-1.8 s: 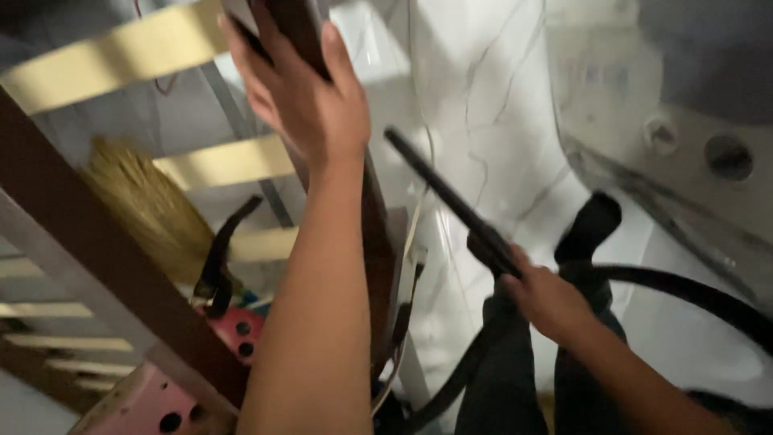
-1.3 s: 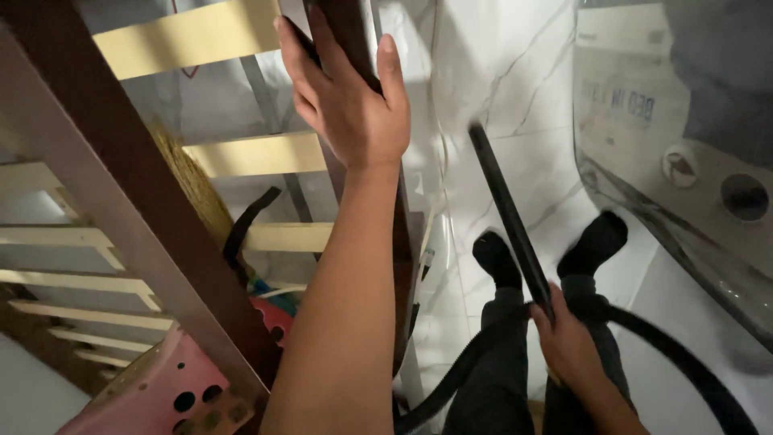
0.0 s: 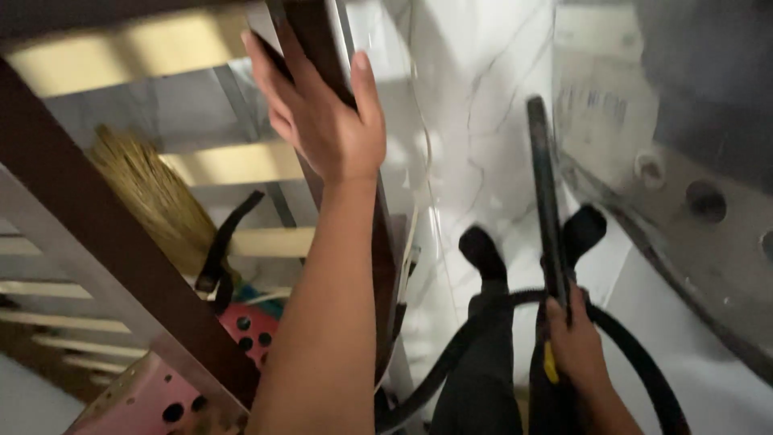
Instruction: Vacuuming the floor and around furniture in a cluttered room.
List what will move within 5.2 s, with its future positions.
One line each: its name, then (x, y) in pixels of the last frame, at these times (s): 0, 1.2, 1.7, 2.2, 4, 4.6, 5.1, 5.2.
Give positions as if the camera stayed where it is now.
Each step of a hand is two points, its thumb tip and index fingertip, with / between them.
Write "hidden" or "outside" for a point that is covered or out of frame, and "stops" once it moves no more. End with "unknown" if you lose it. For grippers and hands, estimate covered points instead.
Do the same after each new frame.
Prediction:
black vacuum wand with hose: (553, 254) hidden hidden outside outside outside outside outside
left hand: (358, 63)/(280, 34) (720, 357)/(710, 283) outside outside/(741, 352) outside/(765, 376) outside/(766, 384) outside/(761, 380) outside

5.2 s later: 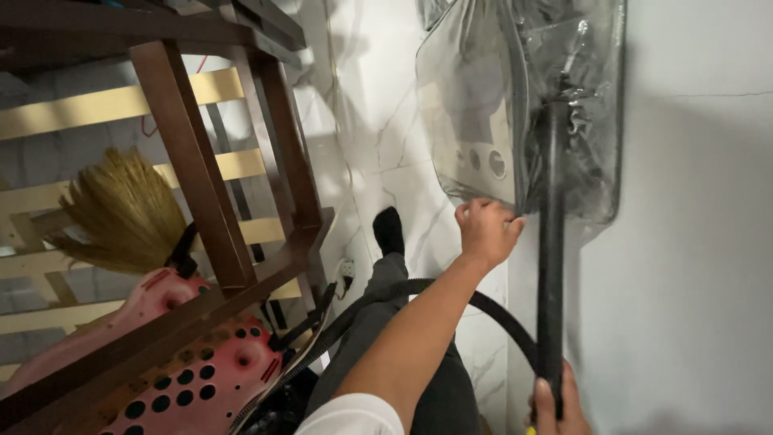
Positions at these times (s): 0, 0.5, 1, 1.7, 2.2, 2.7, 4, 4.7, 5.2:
black vacuum wand with hose: (551, 272) (560, 275) (524, 279) (478, 285) (458, 250) (402, 192) outside outside outside
left hand: (521, 223)/(511, 224) (525, 223)/(514, 226) (477, 235)/(472, 235) (375, 278)/(358, 259) (351, 263)/(346, 261) (388, 246)/(400, 245) (387, 37)/(377, 45) outside outside

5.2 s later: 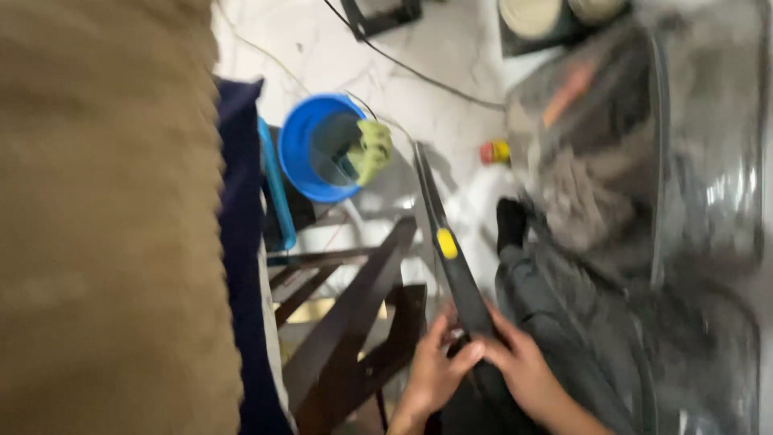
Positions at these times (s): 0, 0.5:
black vacuum wand with hose: (449, 245) (480, 185)
left hand: (473, 338)/(455, 302) (383, 132)/(401, 133)
right hand: (477, 339)/(473, 304) (549, 286)/(540, 258)

